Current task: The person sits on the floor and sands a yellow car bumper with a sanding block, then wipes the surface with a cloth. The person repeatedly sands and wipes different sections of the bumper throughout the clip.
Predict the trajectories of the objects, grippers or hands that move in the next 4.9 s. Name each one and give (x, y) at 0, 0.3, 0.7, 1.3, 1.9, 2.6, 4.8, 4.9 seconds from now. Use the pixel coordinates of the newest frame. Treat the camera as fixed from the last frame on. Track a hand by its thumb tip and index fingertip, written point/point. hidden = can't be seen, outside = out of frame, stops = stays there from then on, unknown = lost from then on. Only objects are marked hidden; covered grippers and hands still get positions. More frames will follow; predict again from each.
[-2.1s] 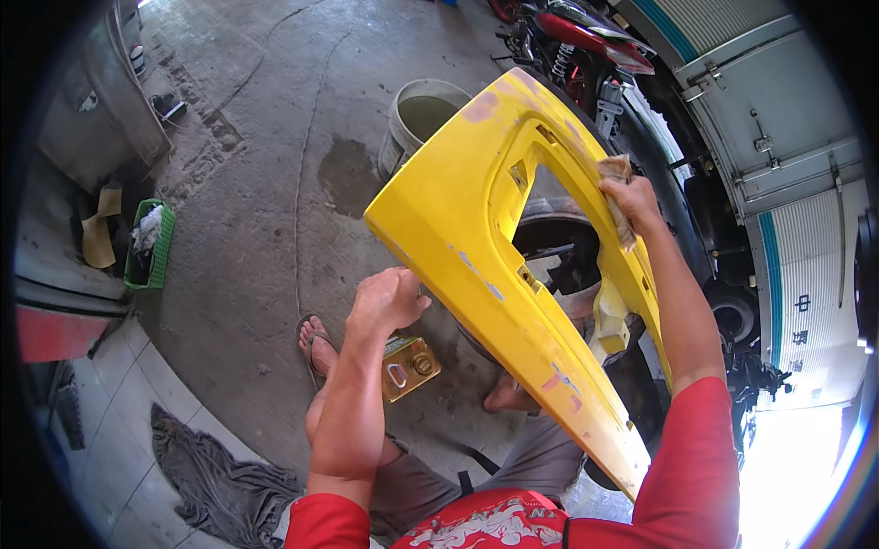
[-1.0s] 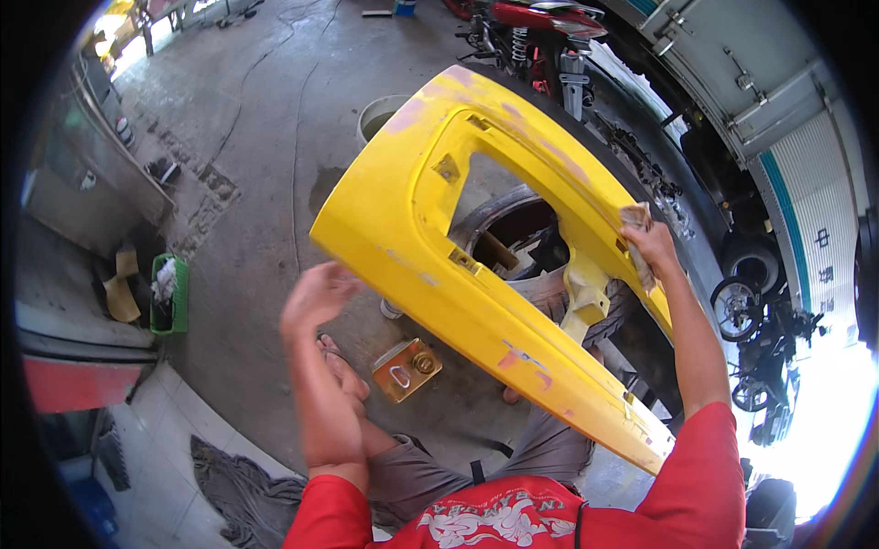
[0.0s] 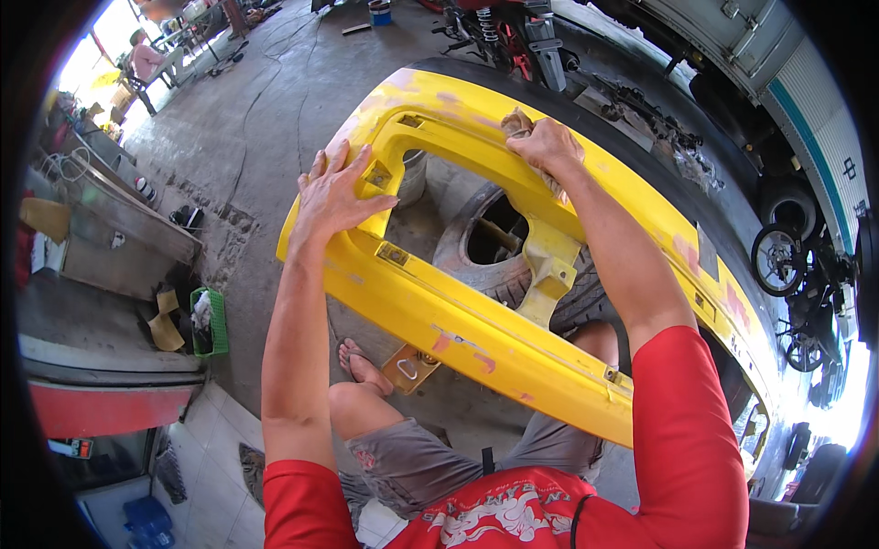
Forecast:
beige stained cloth: (525, 136) (633, 201) (590, 171) (649, 224) (651, 221) (681, 250) (672, 241) (673, 240)
left hand: (392, 206)/(366, 150) (395, 204)/(369, 148) (387, 201)/(363, 146) (385, 200)/(361, 145) (382, 199)/(358, 145) (382, 198)/(357, 144) stops
right hand: (513, 142)/(534, 141) (620, 207)/(635, 212) (578, 183)/(594, 187) (637, 231)/(651, 233) (643, 229)/(656, 230) (666, 253)/(676, 251) (662, 246)/(672, 243) (662, 246)/(672, 244)

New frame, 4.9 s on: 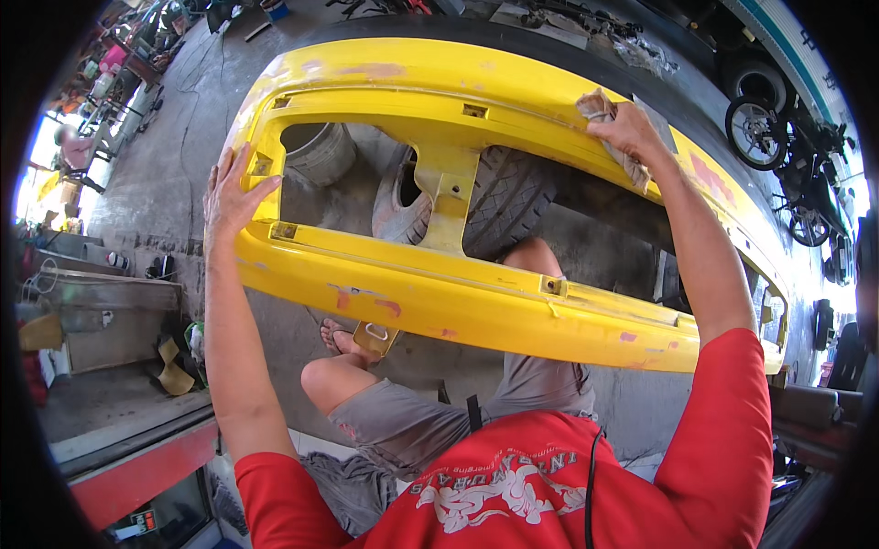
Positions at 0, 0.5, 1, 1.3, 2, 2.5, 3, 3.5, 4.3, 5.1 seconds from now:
beige stained cloth: (604, 119) (605, 118) (611, 121) (604, 120) (583, 118) (331, 88) (604, 130) (464, 101) (709, 209) (707, 206)
right hand: (591, 129)/(608, 125) (591, 129)/(610, 127) (595, 128)/(613, 129) (585, 128)/(607, 124) (580, 131)/(592, 122) (327, 102)/(331, 91) (590, 146)/(583, 127) (449, 111)/(448, 107) (707, 209)/(709, 199) (707, 206)/(708, 197)

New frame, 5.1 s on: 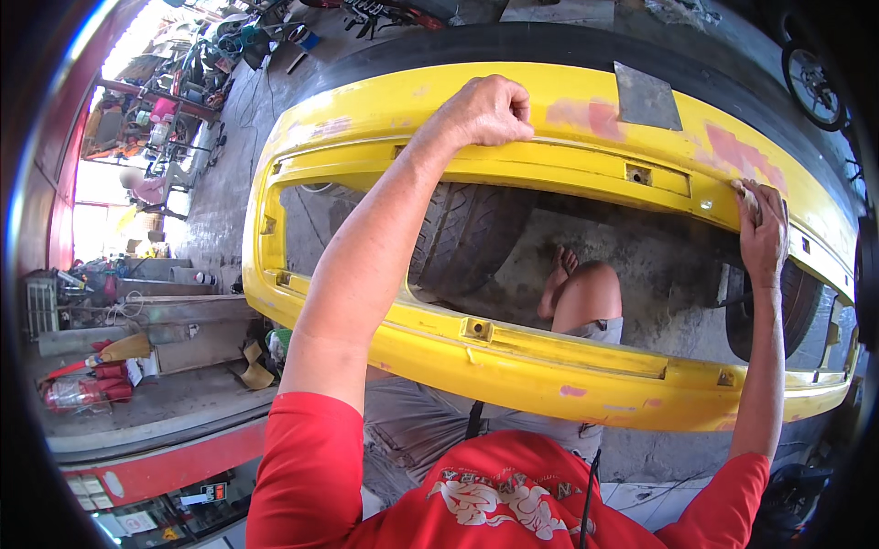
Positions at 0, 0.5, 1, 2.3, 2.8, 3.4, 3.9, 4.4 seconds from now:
beige stained cloth: (744, 195) (746, 195) (549, 149) (727, 158) (630, 124) (581, 115) (758, 180) (563, 114)
left hand: (526, 131)/(518, 122) (527, 131)/(514, 123) (455, 108)/(454, 113) (358, 282)/(352, 271) (341, 287)/(334, 273) (352, 283)/(342, 270) (355, 286)/(346, 272) (356, 289)/(348, 276)
right hand: (744, 196)/(746, 182) (743, 198)/(744, 179) (484, 146)/(494, 130) (696, 160)/(719, 148) (622, 138)/(638, 132) (592, 133)/(604, 129) (733, 178)/(748, 173) (570, 129)/(582, 127)

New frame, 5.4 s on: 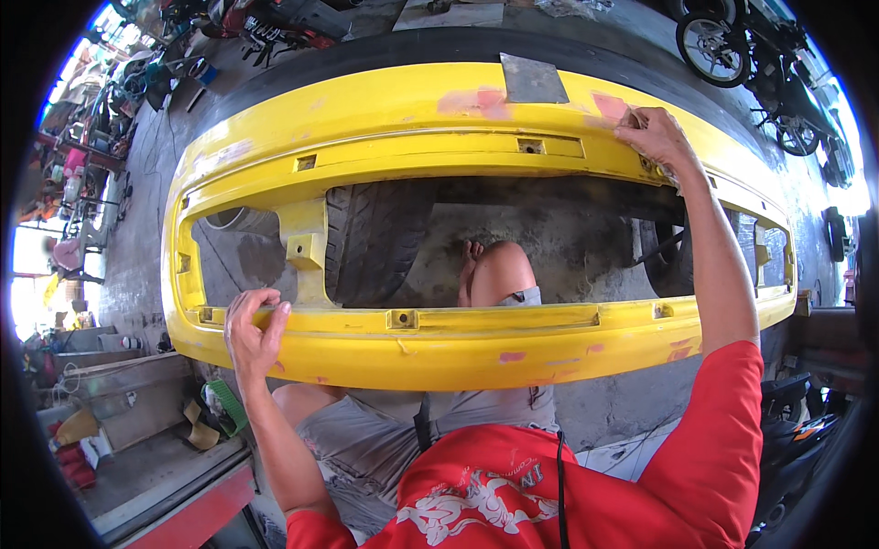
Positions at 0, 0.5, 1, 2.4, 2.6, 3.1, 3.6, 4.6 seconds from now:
beige stained cloth: (635, 125) (572, 107) (631, 129) (199, 166) (203, 153) (205, 142) (215, 138) (275, 111)
left hand: (283, 306)/(273, 297) (285, 307)/(274, 299) (289, 305)/(278, 297) (199, 327)/(186, 320) (192, 345)/(174, 339) (212, 343)/(191, 330) (215, 339)/(195, 325) (215, 340)/(197, 324)
right hand: (613, 131)/(626, 130) (562, 120)/(576, 119) (610, 139)/(621, 135) (208, 172)/(212, 154) (211, 167)/(216, 150) (213, 157)/(223, 141) (225, 153)/(241, 132) (279, 134)/(299, 119)

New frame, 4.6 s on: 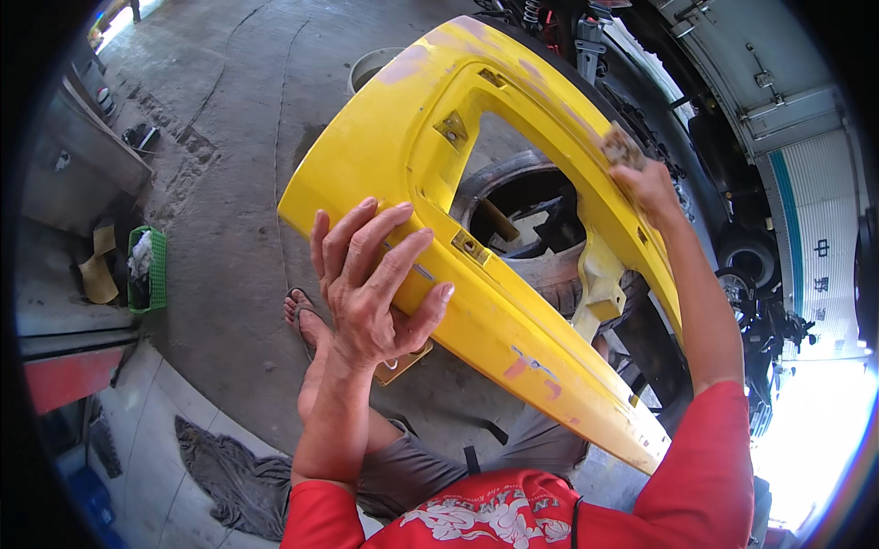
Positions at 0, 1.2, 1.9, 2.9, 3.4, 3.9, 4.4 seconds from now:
beige stained cloth: (621, 148) (596, 125) (624, 156) (672, 241) (671, 250) (681, 272) (652, 220)
left hand: (443, 286)/(426, 235) (434, 280)/(418, 232) (434, 278)/(419, 233) (409, 273)/(402, 225) (390, 260)/(388, 212) (381, 256)/(383, 210) (380, 255)/(381, 208)
right hand: (612, 168)/(616, 171) (594, 152)/(606, 157) (618, 181)/(625, 181) (664, 260)/(671, 261) (662, 266)/(664, 267) (672, 290)/(674, 286) (647, 245)/(650, 244)

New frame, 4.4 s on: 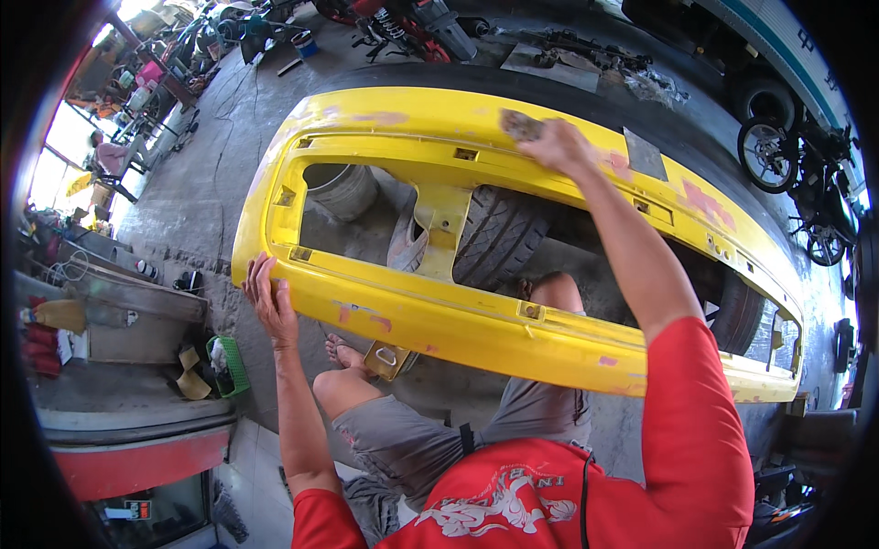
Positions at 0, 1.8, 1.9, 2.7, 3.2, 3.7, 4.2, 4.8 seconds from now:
beige stained cloth: (522, 126) (566, 178) (560, 177) (563, 181) (415, 134) (627, 199) (325, 140) (264, 229)
left hand: (281, 282)/(271, 259) (567, 212)/(598, 184) (556, 207)/(586, 180) (597, 202)/(599, 177) (440, 140)/(429, 138) (644, 218)/(647, 200) (340, 133)/(333, 136) (272, 230)/(263, 222)
right hand: (528, 152)/(545, 147) (700, 212)/(711, 197) (700, 212)/(711, 197) (699, 209)/(708, 196) (700, 209)/(708, 197) (704, 209)/(710, 196) (714, 217)/(718, 203) (711, 216)/(712, 198)

